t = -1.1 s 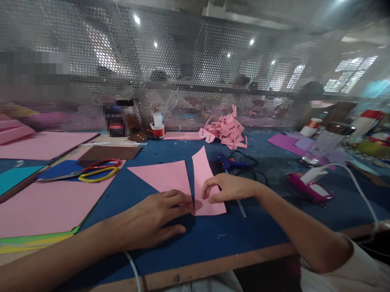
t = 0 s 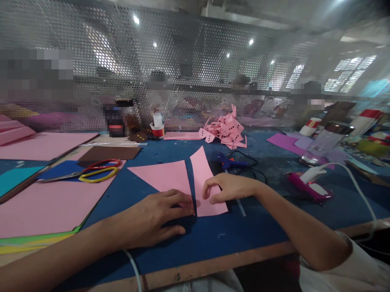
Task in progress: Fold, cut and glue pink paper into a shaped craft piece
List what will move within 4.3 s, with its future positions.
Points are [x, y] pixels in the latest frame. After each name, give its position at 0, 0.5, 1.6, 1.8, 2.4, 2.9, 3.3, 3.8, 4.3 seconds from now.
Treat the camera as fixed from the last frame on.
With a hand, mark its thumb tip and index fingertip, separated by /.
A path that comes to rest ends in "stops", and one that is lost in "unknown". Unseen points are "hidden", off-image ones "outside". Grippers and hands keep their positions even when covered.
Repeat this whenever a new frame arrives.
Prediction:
pink rectangular paper strip: [206, 182] [198, 169] [190, 139] [181, 128] [180, 134] [178, 135] [183, 135] stops
left hand: [184, 230]/[198, 217] [187, 222]/[196, 209] [170, 175]/[172, 180] [179, 196]/[180, 198] [182, 203]/[179, 206] [182, 203]/[180, 206] [177, 194]/[178, 197] [156, 181]/[166, 176] [152, 174]/[158, 169]
right hand: [213, 202]/[204, 201] [203, 193]/[198, 192] [200, 122]/[201, 122] [192, 113]/[193, 114] [185, 121]/[187, 121] [181, 127]/[184, 126] [183, 139]/[182, 140] [187, 174]/[185, 172] [167, 237]/[161, 201]

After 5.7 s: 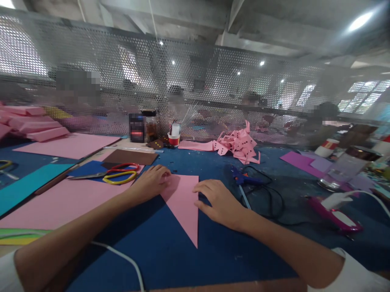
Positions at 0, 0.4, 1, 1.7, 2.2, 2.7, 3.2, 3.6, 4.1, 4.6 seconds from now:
pink square paper with diagonal fold: [182, 199] [185, 201] [187, 201] [198, 185] [192, 192] [197, 181] [197, 192] [198, 195] [193, 190] [196, 186]
left hand: [166, 181]/[170, 177] [166, 178]/[173, 172] [170, 173]/[173, 171] [173, 163]/[175, 159] [180, 174]/[193, 184] [177, 176]/[179, 172] [178, 179]/[180, 174] [178, 183]/[183, 174] [178, 146]/[184, 143] [195, 134]/[194, 137]
right hand: [196, 203]/[194, 194] [200, 194]/[198, 187] [203, 182]/[204, 187] [208, 175]/[211, 181] [196, 193]/[203, 195] [223, 159]/[226, 168] [219, 158]/[220, 145] [189, 151]/[187, 143] [186, 144]/[183, 145] [190, 119]/[188, 119]

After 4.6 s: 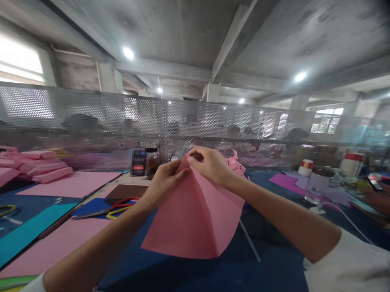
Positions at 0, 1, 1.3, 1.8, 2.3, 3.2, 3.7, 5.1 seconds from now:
pink square paper with diagonal fold: [196, 211] [196, 204] [198, 200] [190, 198] [184, 200] [182, 202] [181, 202] [193, 229]
left hand: [194, 168]/[192, 170] [194, 162]/[191, 167] [193, 158]/[194, 161] [190, 156]/[192, 159] [189, 155]/[190, 158] [189, 156]/[189, 158] [188, 154]/[188, 157] [199, 181]/[196, 183]
right hand: [189, 158]/[187, 158] [194, 157]/[192, 159] [195, 155]/[194, 158] [192, 152]/[192, 155] [191, 152]/[190, 153] [191, 153]/[191, 154] [190, 152]/[189, 154] [206, 191]/[207, 190]

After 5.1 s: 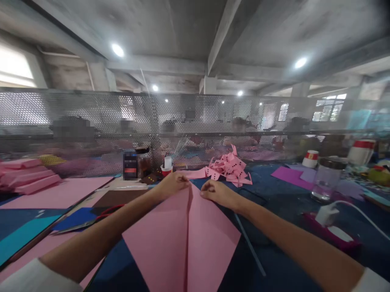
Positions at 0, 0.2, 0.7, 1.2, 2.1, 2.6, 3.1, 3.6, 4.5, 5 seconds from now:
pink square paper with diagonal fold: [186, 239] [191, 248] [193, 249] [194, 253] [198, 262] [198, 262] [197, 263] [197, 264] [197, 266] [197, 267]
left hand: [191, 183]/[189, 186] [194, 192]/[192, 194] [188, 194]/[188, 197] [187, 196]/[188, 197] [192, 219]/[195, 218] [194, 217]/[196, 214] [192, 218]/[198, 211] [187, 223]/[195, 213] [188, 222]/[195, 215] [188, 222]/[194, 217]
right hand: [200, 194]/[201, 193] [196, 194]/[197, 196] [188, 195]/[190, 197] [191, 196]/[192, 198] [198, 203]/[197, 202] stops

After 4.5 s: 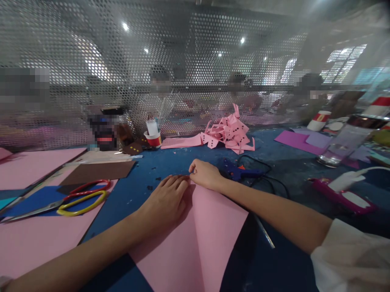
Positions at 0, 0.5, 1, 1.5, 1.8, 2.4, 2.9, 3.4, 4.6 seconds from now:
pink square paper with diagonal fold: [195, 238] [195, 239] [194, 239] [192, 228] [191, 230] [191, 236] [191, 239] stops
left hand: [182, 197]/[190, 188] [182, 197]/[189, 190] [183, 195]/[190, 188] [182, 176]/[180, 165] [181, 171]/[179, 175] [181, 174]/[179, 178] [178, 177]/[179, 181] stops
right hand: [194, 176]/[190, 172] [193, 176]/[190, 172] [193, 176]/[190, 172] [185, 164]/[187, 161] [184, 163]/[182, 161] [183, 170]/[181, 172] [184, 175]/[182, 175] stops

